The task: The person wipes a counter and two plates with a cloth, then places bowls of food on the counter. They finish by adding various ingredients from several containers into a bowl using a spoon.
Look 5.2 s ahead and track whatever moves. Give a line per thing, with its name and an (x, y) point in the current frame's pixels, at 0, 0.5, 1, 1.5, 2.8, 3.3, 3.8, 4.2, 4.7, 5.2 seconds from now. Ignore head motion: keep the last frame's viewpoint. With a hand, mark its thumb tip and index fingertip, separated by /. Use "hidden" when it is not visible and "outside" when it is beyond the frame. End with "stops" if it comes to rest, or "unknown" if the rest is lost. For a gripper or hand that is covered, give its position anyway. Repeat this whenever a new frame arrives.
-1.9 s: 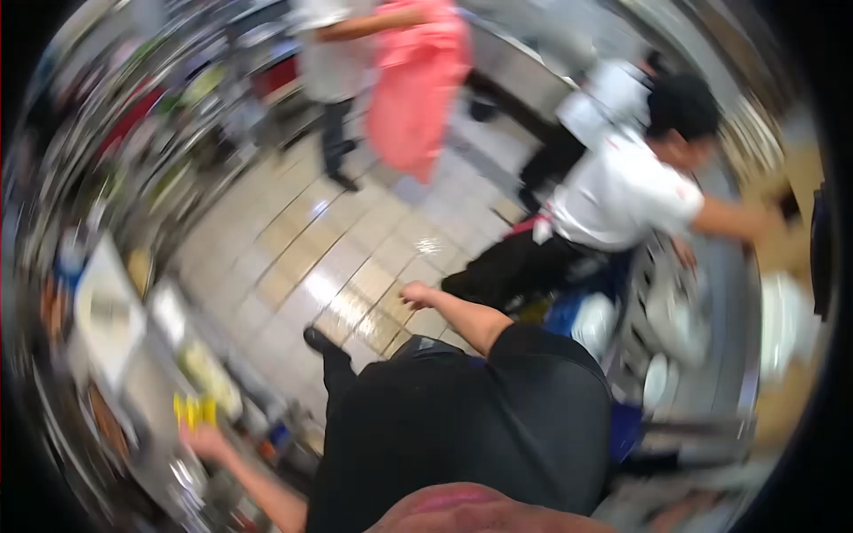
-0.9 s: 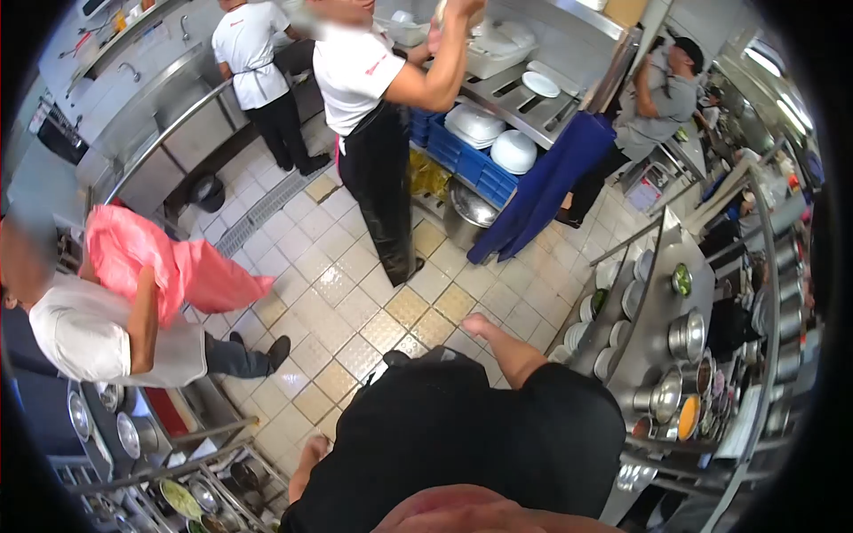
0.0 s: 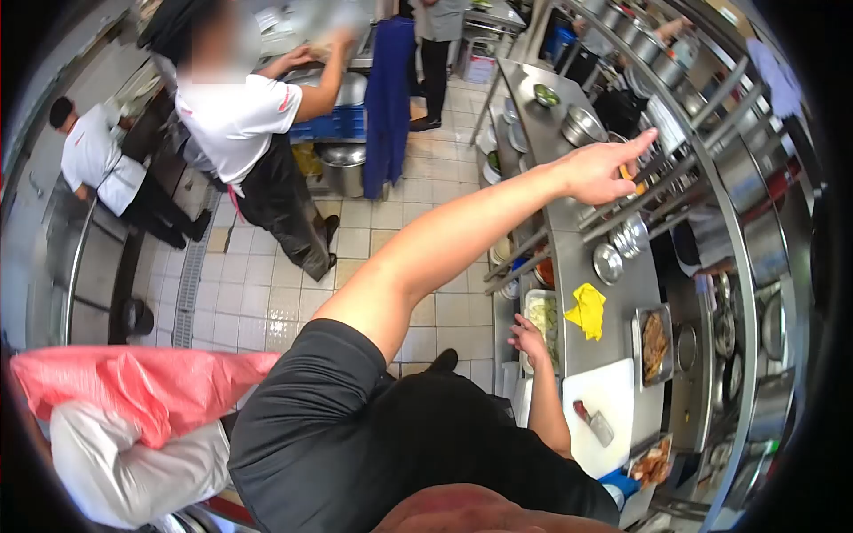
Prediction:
yellow cloth: (586, 310) (586, 310) (588, 305) (584, 316) (587, 320) (555, 249) (595, 316) stops
left hand: (622, 191)/(643, 129) (428, 301)/(428, 300) (379, 318)/(384, 315) (384, 291)/(390, 288) (398, 298)/(404, 294) (376, 304)/(380, 299) (382, 268)/(388, 268) (442, 196)/(446, 195) (437, 164)/(437, 162) (420, 143)/(421, 143)
right hand: (514, 329)/(518, 316) (553, 350)/(554, 340) (582, 315)/(596, 300) (580, 306)/(588, 309) (582, 314)/(598, 309) (559, 249)/(560, 239) (585, 314)/(601, 307) (565, 240)/(570, 231) (551, 173)/(552, 164) (529, 118)/(534, 113)

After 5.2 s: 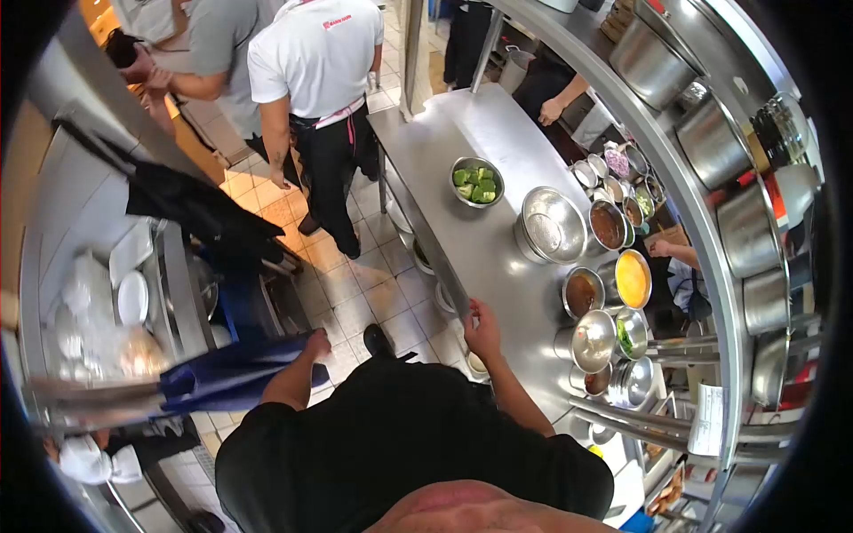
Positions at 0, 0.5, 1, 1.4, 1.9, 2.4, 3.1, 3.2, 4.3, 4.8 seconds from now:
beige striped towel: hidden (403, 37) (403, 37) (447, 16) (454, 36) (436, 18) stops
white square plate: hidden hidden hidden hidden hidden hidden hidden hidden (342, 149) (320, 153)
left hand: (328, 342)/(330, 334) (337, 237)/(339, 227) (357, 151)/(349, 143) (407, 56)/(404, 61) (384, 67)/(389, 77) (328, 152)/(329, 158) (310, 181)/(308, 186) (309, 182)/(306, 188) (319, 175)/(331, 177) (292, 180)/(297, 181)
right hand: (471, 319)/(475, 301) (462, 250)/(468, 232) (455, 167)/(459, 153) (410, 90)/(417, 83) (389, 85)/(386, 85) (411, 215)/(402, 221) (421, 217)/(418, 222) (420, 218)/(418, 223) (389, 203)/(382, 211) (424, 203)/(424, 208)

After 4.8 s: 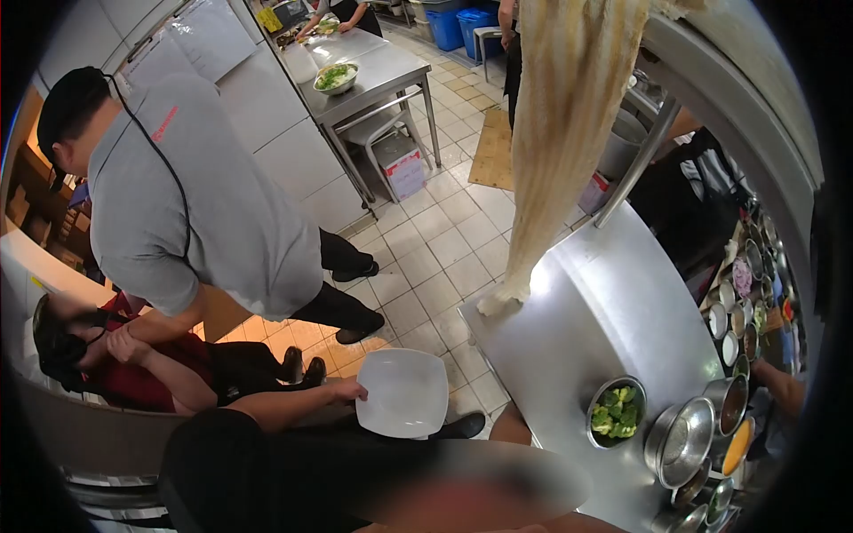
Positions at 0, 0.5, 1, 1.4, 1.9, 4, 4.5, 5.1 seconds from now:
white square plate: (401, 393) (392, 384) (367, 371) (339, 340) (387, 379) (572, 384) (572, 384) (570, 357)
white square plate: hidden hidden (466, 398) (429, 404) (543, 416) (615, 447) stops
lavender cloth: hidden hidden hidden hidden hidden hidden (576, 389) (576, 353)
left hand: (365, 398)/(371, 392) (357, 393)/(360, 388) (339, 388)/(348, 378) (321, 362)/(335, 348) (353, 383)/(370, 368) unknown
right hand: (536, 381)/(534, 381) (534, 390)/(536, 387) (481, 426)/(490, 413) (460, 429)/(461, 416) (572, 439)/(574, 431) unknown

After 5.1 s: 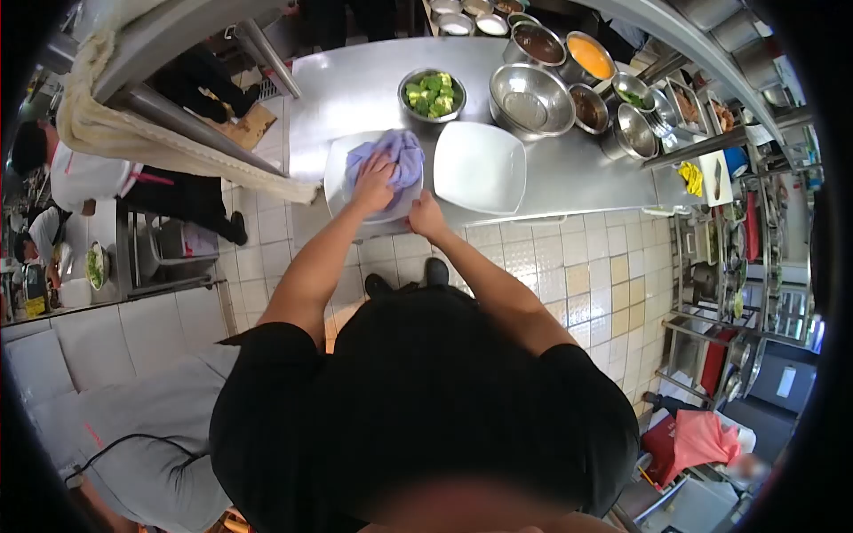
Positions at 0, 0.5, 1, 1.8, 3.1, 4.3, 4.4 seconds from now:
white square plate: (371, 177) (376, 176) (376, 176) (376, 176) (241, 308) (110, 294) (109, 291)
white square plate: (480, 167) (480, 167) (471, 166) (478, 176) (257, 268) (122, 260) (121, 258)
lavender cloth: (386, 167) (373, 137) (480, 166) outside outside hidden hidden
left hand: (388, 184)/(393, 165) (367, 130)/(382, 122) (494, 180)/(501, 160) unknown
right hand: (411, 206)/(416, 204) (442, 222)/(441, 209) (519, 182)/(522, 184) (510, 197)/(503, 191) (277, 264)/(277, 256) (99, 237)/(101, 242) (100, 236)/(102, 239)

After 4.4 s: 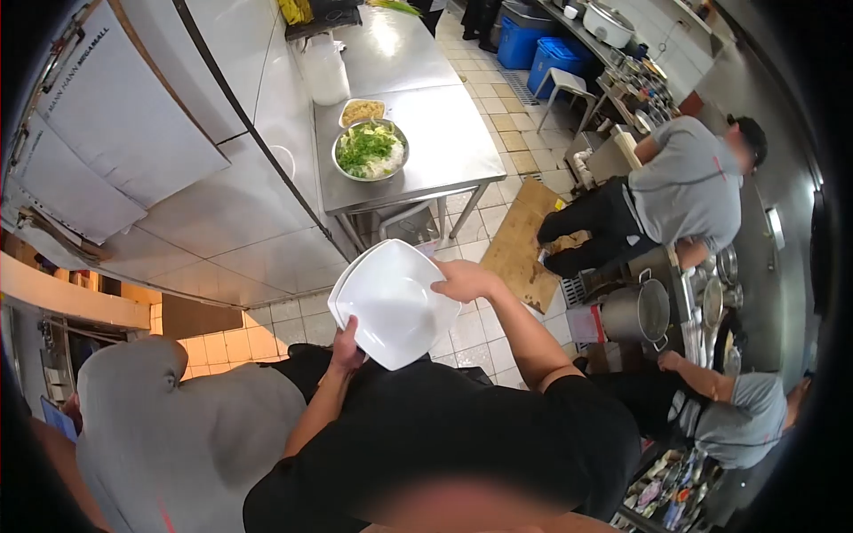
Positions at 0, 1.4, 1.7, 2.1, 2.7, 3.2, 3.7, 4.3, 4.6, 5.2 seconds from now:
white square plate: (340, 297) hidden hidden hidden hidden (330, 158) (344, 121) (345, 110) stops
white square plate: (397, 302) (368, 218) (372, 223) (371, 220) (370, 177) (374, 147) (423, 144) (363, 159) stops
small white bowl of tan food: (363, 112) (363, 112) (357, 117) (385, 103) (436, 98) stops
left hand: (354, 317)/(367, 306) (351, 231)/(353, 227) (351, 235)/(352, 230) (351, 233)/(351, 227) (354, 192)/(353, 187) (342, 170)/(348, 171) (337, 143)/(353, 146) (349, 146)/(341, 140) (385, 182)/(377, 170) (476, 227)/(468, 234)
right hand: (435, 287)/(426, 267) (397, 97)/(399, 95) (374, 106)/(376, 108) (405, 100)/(408, 102) (416, 104)/(422, 115) (401, 125)/(399, 128) (456, 142)/(454, 142) (393, 164)/(396, 172) (413, 149)/(409, 161) (552, 262)/(544, 265)

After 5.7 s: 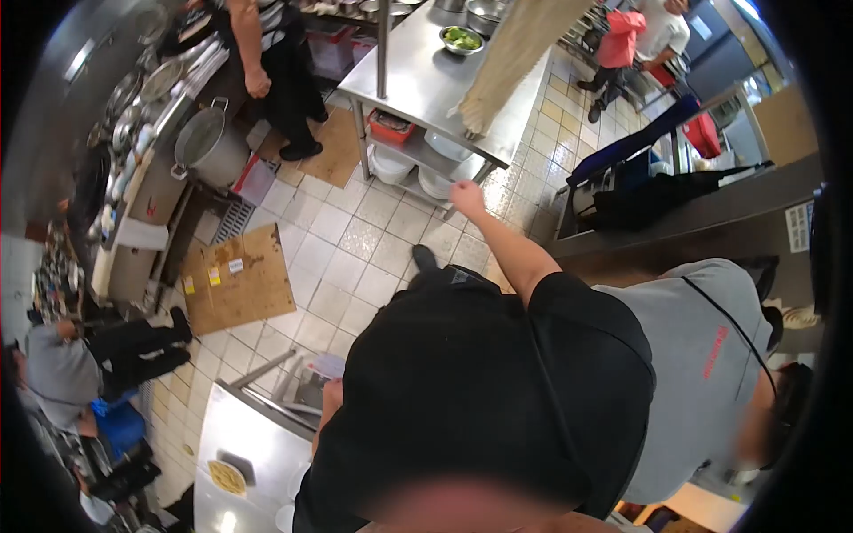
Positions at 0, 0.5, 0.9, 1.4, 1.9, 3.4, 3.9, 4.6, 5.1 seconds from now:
yellow cloth: hidden hidden hidden outside outside (549, 84) (560, 171) (471, 291) (417, 354)
left hand: (344, 380)/(345, 382) (418, 246)/(426, 247) (524, 127)/(528, 131) (554, 63)/(550, 53) (552, 45)/(540, 33) (586, 73)/(579, 67) (577, 159)/(565, 155) (470, 293)/(462, 292) (410, 359)/(406, 358)
right hand: (453, 185)/(455, 188) (580, 202)/(577, 205) (561, 113)/(559, 114) (596, 149)/(597, 156) (583, 80)/(584, 84) (598, 46)/(588, 45) (563, 82)/(550, 85) (473, 180)/(457, 179) (442, 189)/(443, 185)

